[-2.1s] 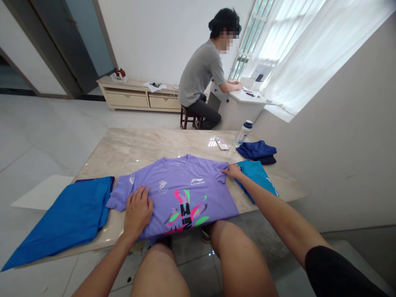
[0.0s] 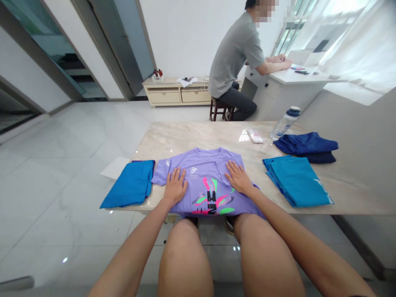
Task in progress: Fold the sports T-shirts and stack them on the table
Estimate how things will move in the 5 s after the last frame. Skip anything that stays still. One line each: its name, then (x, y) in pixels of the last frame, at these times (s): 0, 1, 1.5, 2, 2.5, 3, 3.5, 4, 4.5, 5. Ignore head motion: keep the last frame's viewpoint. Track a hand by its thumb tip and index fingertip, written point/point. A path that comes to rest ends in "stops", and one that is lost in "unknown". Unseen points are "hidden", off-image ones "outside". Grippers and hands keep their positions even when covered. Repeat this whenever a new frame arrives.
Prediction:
lavender printed T-shirt: (207, 181) (215, 186) (219, 185) (217, 186) (216, 162) (218, 175) (220, 177) (220, 177) (221, 177) (214, 179)
left hand: (186, 181)/(185, 170) (164, 165)/(161, 168) (192, 160)/(191, 159) (194, 164)/(190, 159) (188, 120)/(184, 119) (187, 164)/(189, 162) (191, 191)/(192, 183) (197, 192)/(203, 193) (214, 193)/(214, 195) (272, 201)/(263, 195)
right hand: (227, 173)/(226, 164) (257, 179)/(254, 174) (259, 173)/(258, 169) (240, 166)/(240, 160) (242, 112)/(242, 116) (252, 159)/(248, 159) (256, 186)/(252, 177) (252, 192)/(246, 192) (257, 177)/(258, 176) (264, 191)/(265, 192)

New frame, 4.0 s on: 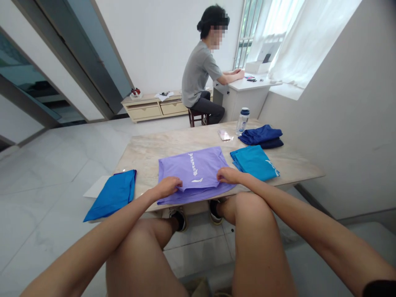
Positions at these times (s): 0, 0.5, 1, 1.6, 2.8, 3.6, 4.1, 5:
lavender printed T-shirt: (194, 173) (195, 173) (191, 177) (198, 184) (185, 187) (184, 186) (182, 186) (180, 161)
left hand: (175, 189)/(181, 190) (188, 187)/(189, 189) (237, 185)/(232, 182) (232, 193)/(230, 196) (166, 193)/(165, 200) (170, 175)/(168, 177) (179, 177)/(173, 179) (157, 153)/(153, 159)
right hand: (222, 181)/(218, 182) (226, 168)/(228, 168) (233, 179)/(233, 179) (227, 160)/(229, 164) (177, 158)/(175, 162) (198, 178)/(200, 179) (193, 179)/(198, 177) (196, 144)/(202, 150)

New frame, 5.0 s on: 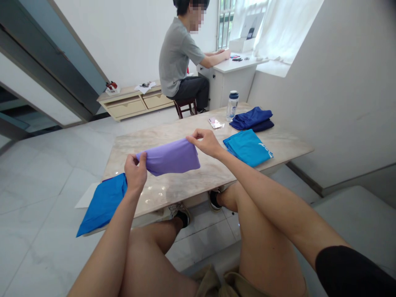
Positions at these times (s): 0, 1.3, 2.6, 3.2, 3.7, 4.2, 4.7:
lavender printed T-shirt: (171, 158) (188, 180) hidden (269, 115) (253, 146) (254, 149) (259, 146)
left hand: (144, 153)/(141, 160) (174, 195)/(175, 194) (190, 180)/(189, 181) (193, 160)/(193, 163) (214, 161)/(212, 165) (227, 164)/(226, 170) (230, 167)/(230, 172)
right hand: (185, 137)/(193, 142) (200, 175)/(205, 172) unknown

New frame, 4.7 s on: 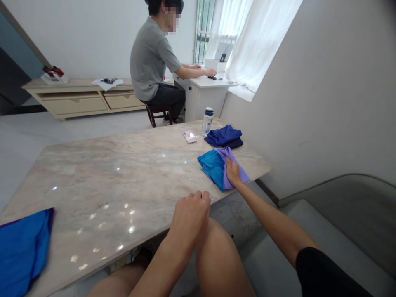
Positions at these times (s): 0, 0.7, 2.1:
lavender printed T-shirt: (233, 167) (218, 167) (225, 167)
left hand: (206, 200)/(205, 205) (193, 220)/(195, 223) (208, 230)/(209, 232)
right hand: (228, 157)/(224, 158) (213, 167)/(214, 157) (216, 158)/(221, 149)

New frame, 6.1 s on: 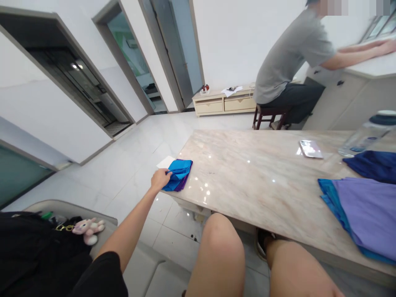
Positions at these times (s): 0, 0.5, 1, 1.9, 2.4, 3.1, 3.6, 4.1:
bright blue sports T-shirt: (178, 172) (165, 128) (248, 238) (220, 167) (225, 144) (266, 167) (210, 177) (196, 195)
left hand: (171, 173)/(171, 173) (127, 69)/(124, 81) unknown

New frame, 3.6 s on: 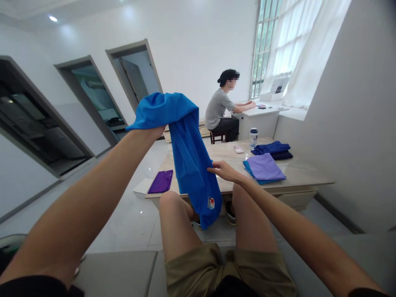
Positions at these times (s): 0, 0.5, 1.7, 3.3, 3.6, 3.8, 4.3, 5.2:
bright blue sports T-shirt: (189, 153) (185, 161) (189, 173) (160, 203) (165, 195) (180, 183) (199, 175) (236, 236)
right hand: (206, 168)/(208, 166) (222, 123)/(223, 131) (208, 155)/(208, 151) (190, 231)/(178, 218) (209, 187)/(205, 188) (226, 163)/(223, 164) (252, 137)/(243, 139) (240, 247)/(219, 202)

